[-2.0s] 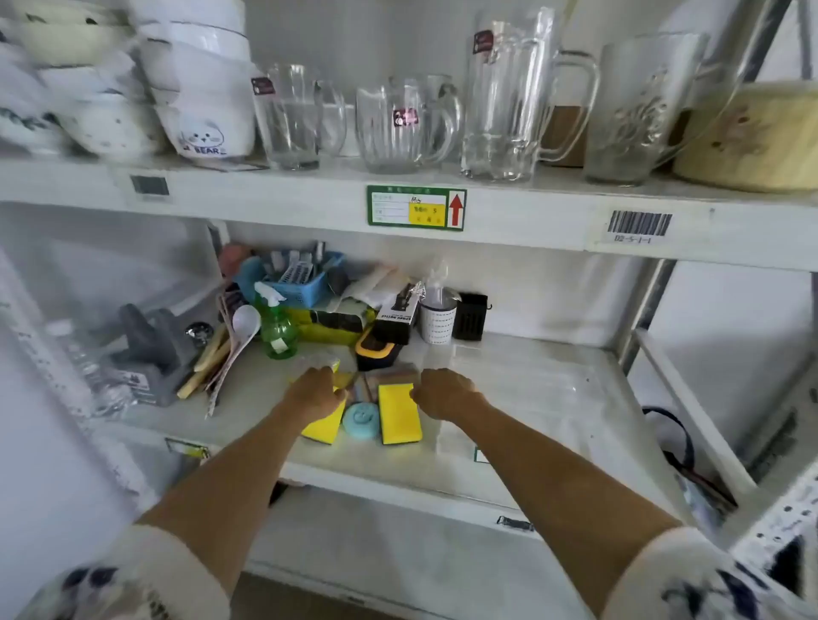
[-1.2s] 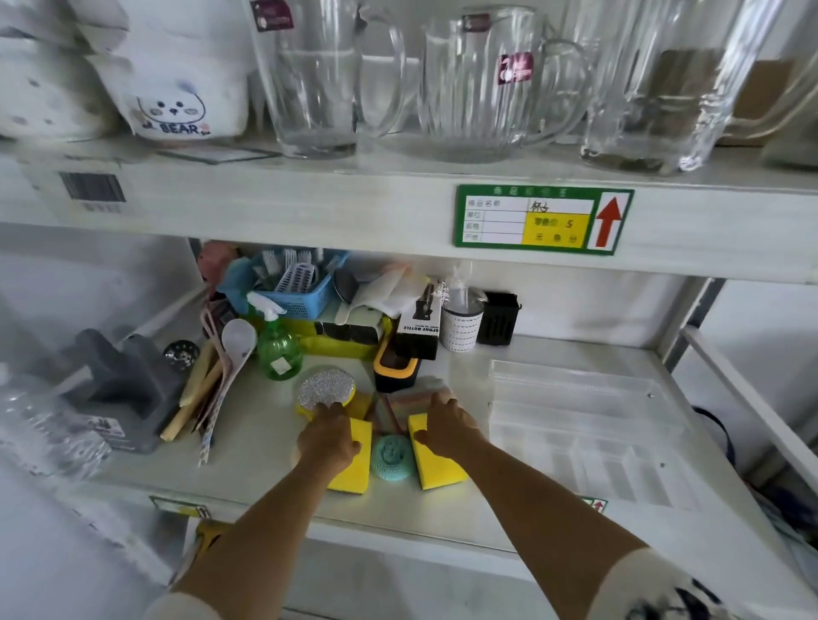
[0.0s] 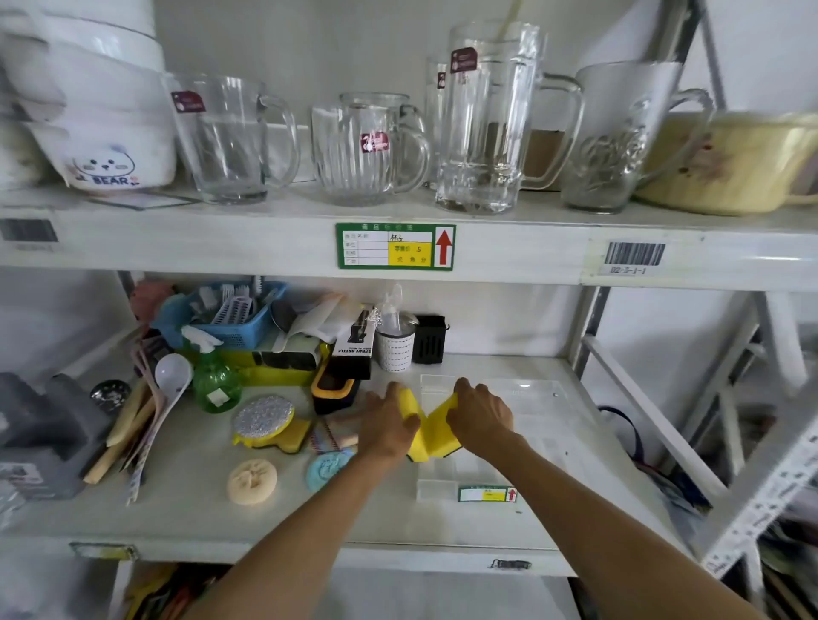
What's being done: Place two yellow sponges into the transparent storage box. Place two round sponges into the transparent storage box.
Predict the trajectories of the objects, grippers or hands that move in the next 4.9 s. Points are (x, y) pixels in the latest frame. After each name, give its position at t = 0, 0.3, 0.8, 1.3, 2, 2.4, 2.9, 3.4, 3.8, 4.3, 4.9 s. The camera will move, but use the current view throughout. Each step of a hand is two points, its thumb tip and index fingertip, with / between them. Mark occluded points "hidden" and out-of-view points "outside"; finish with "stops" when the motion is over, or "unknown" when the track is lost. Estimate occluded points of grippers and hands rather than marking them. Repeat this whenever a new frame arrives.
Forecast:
yellow rectangular sponge with green backing: (412, 424) (430, 435) (435, 450) stops
yellow rectangular sponge with green backing: (442, 428) (448, 440) (450, 454) (444, 455) (448, 446) stops
beige round sponge: (252, 482) (252, 482) (252, 482) (252, 482) (256, 477) (261, 470) (375, 399) (491, 413) (488, 449) (483, 466) hidden
teal round sponge: (327, 470) (327, 470) (327, 470) (327, 470) (324, 474) (322, 469) (413, 389) (526, 438) (528, 457) (529, 463) (538, 463)
left hand: (416, 415)/(401, 391) (442, 439)/(426, 410) (442, 450)/(430, 418) (415, 436)/(409, 420) (259, 470)/(237, 474) (279, 465)/(241, 453) (384, 388)/(366, 383) (494, 410)/(485, 391) (470, 424)/(478, 419) (475, 436)/(470, 425) (359, 393)/(359, 401)
right hand: (460, 406)/(460, 392) (458, 425)/(459, 411) (459, 433)/(455, 430) (442, 411)/(441, 405) (326, 464)/(351, 448) (322, 467)/(345, 441) (413, 387)/(424, 374) (534, 423)/(537, 415) (538, 446)/(537, 432) (539, 442)/(542, 431) (379, 394)/(379, 386)

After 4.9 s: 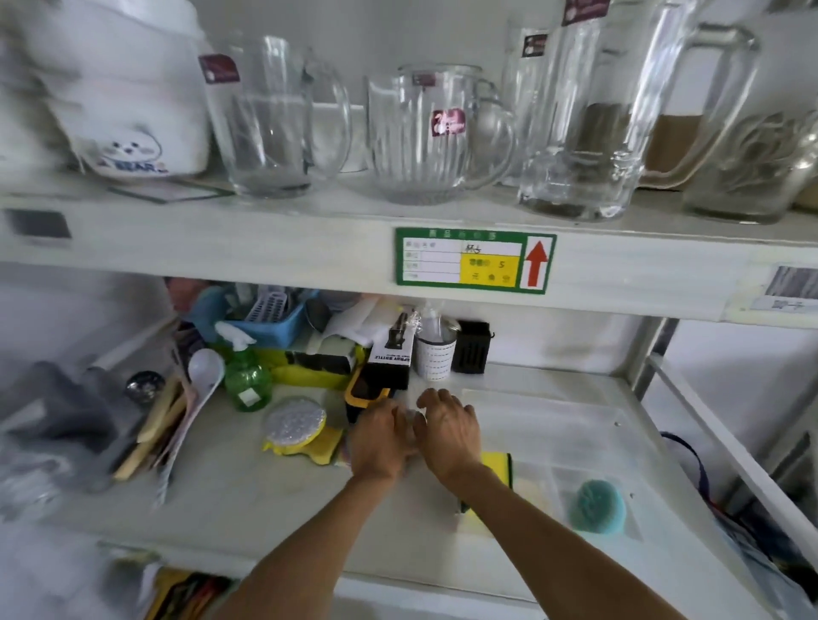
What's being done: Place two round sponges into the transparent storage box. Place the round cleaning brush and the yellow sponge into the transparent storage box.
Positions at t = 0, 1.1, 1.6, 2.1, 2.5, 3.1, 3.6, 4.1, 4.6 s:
round silver and yellow scrubber: (295, 423) (286, 421) (287, 415) (374, 376) (480, 363) (513, 389) (504, 397) (502, 405) (496, 401)
wavy dark yellow sponge: (322, 445) (303, 450) (305, 457) (405, 410) (534, 395) (650, 472) (652, 473) (634, 509) (649, 503)
left hand: (399, 410)/(398, 418) (288, 425)/(249, 430) (290, 413)/(263, 411) (361, 378)/(348, 368) (474, 364)/(450, 348) (499, 390)/(485, 378) (483, 395)/(472, 381) (480, 395)/(466, 380) (376, 407)/(378, 403)
right hand: (421, 414)/(422, 404) (317, 436)/(320, 424) (298, 440)/(330, 429) (401, 405)/(422, 403) (534, 407)/(558, 392) (656, 464)/(675, 459) (654, 473)/(666, 472) (631, 474)/(646, 455) (437, 425)/(434, 403)

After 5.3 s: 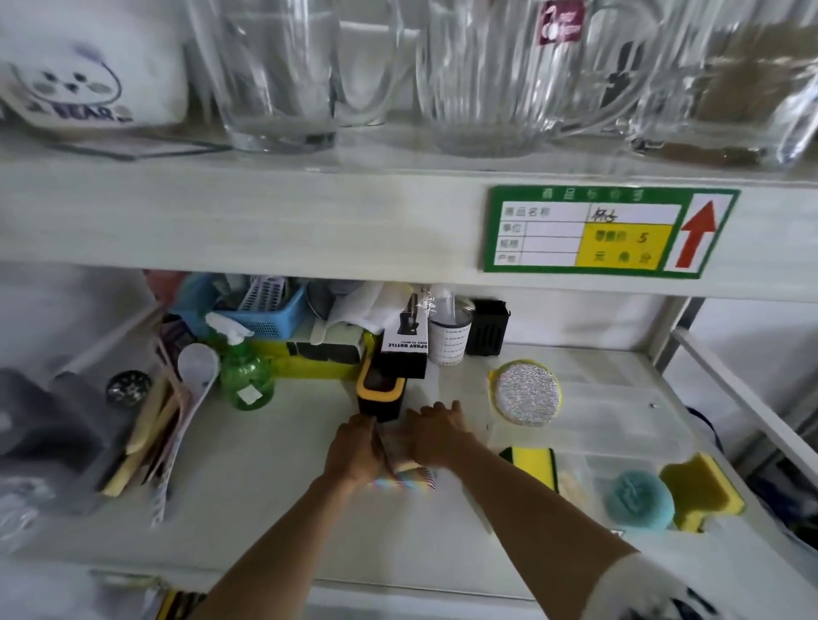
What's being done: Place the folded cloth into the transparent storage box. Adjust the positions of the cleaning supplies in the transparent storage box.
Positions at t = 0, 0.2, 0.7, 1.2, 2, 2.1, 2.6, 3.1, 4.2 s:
yellow rectangular sponge with green backing: (520, 463) (520, 463) (520, 463) (520, 463) (520, 463) (520, 463) (520, 463) (520, 463) (535, 480)
yellow rectangular sponge with green backing: (542, 468) (542, 468) (542, 468) (542, 468) (542, 468) (542, 468) (542, 468) (542, 468) (570, 487)
folded rainbow striped cloth: (403, 460) (397, 469) (386, 442) (526, 362) (616, 402) (614, 403) (605, 401) (624, 406) (624, 406)
left hand: (383, 444)/(377, 425) (380, 456)/(373, 434) (375, 448)/(357, 432) (493, 355)/(490, 339) (601, 383)/(601, 381) (592, 383)/(600, 384) (568, 374)/(579, 360) (575, 410)/(549, 385) (542, 498)/(510, 419)
right hand: (414, 441)/(414, 413) (408, 454)/(418, 425) (408, 431)/(416, 406) (538, 386)/(540, 364) (630, 406)/(628, 387) (630, 406)/(628, 387) (632, 405)/(621, 373) (560, 454)/(554, 413) (534, 492)/(531, 427)

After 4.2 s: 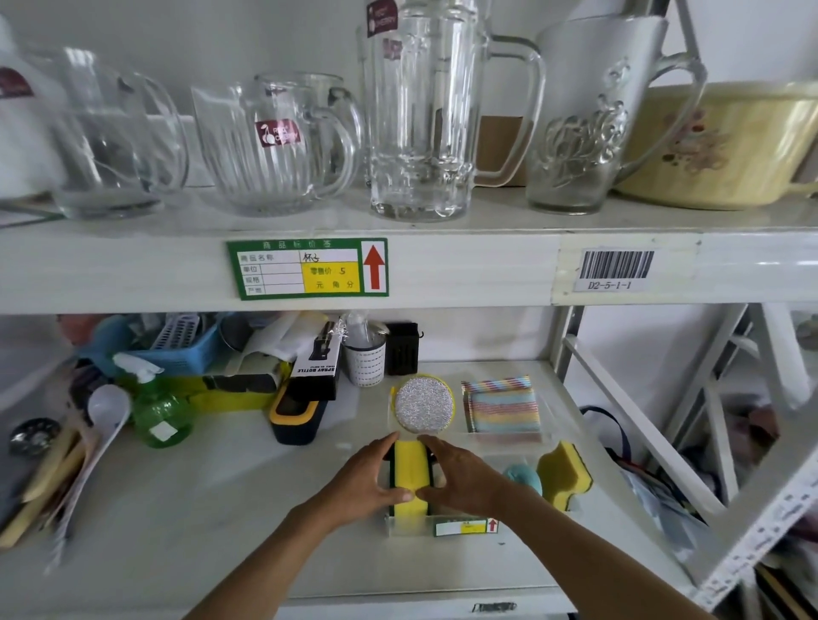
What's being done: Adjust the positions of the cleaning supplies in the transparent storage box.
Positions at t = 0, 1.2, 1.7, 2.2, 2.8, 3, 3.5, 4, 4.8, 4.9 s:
yellow rectangular sponge with green backing: (421, 477) (433, 465) stops
beige round sponge: hidden hidden hidden hidden (450, 502) (450, 481) stops
teal round sponge: (521, 481) (507, 489) (492, 479) (489, 476) (490, 476) (499, 483) (499, 476) stops
wavy dark yellow sponge: (564, 474) (564, 474) (564, 474) (564, 474) (564, 474) (564, 474) (557, 482) (538, 477) stops
left hand: (416, 495)/(398, 427) (455, 485)/(455, 465) (456, 474)/(457, 451) (455, 454)/(458, 443) (444, 450)/(448, 439) (456, 450)/(458, 437) (546, 470)/(542, 441) (528, 483)/(530, 469) (531, 473)/(535, 447) (528, 469)/(533, 443)
right hand: (414, 491)/(418, 433) (516, 484)/(518, 463) (490, 472)/(497, 468) (476, 473)/(488, 459) (474, 477)/(489, 458) (481, 462)/(496, 453) (570, 444)/(579, 447) (539, 448)/(540, 447) (538, 442)/(546, 448) (541, 442)/(549, 448)

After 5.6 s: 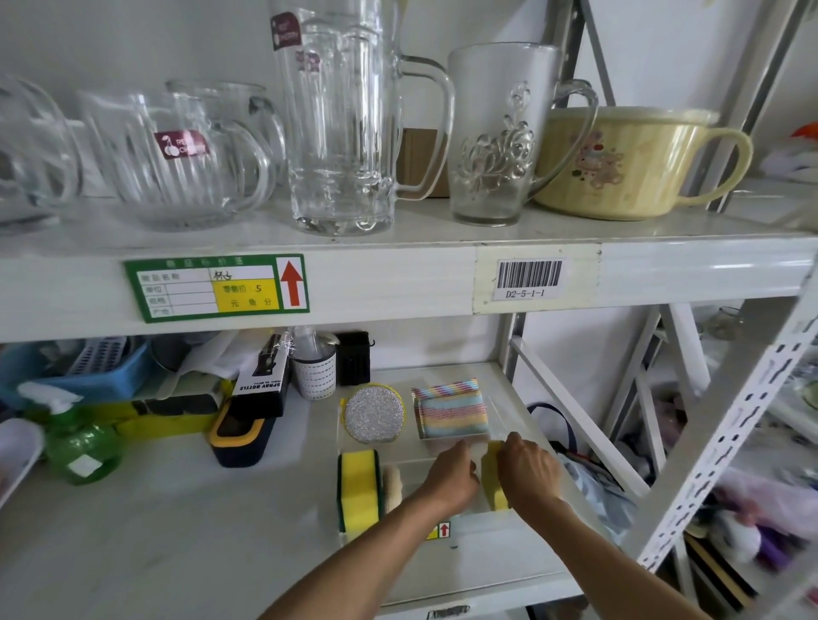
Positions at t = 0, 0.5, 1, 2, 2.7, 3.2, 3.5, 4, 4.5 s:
left hand: (478, 476)/(476, 446) (476, 478)/(473, 461) (478, 477)/(474, 456) (354, 420)/(358, 400) (423, 422)/(426, 411) (432, 423)/(424, 406) (431, 423)/(422, 406) (408, 394)/(410, 383) (334, 444)/(335, 464)
right hand: (502, 446)/(508, 448) (485, 448)/(488, 454) (496, 451)/(498, 454) (400, 421)/(398, 418) (487, 401)/(485, 395) (480, 405)/(480, 403) (481, 407)/(480, 402) (504, 406)/(502, 400) (498, 441)/(496, 435)

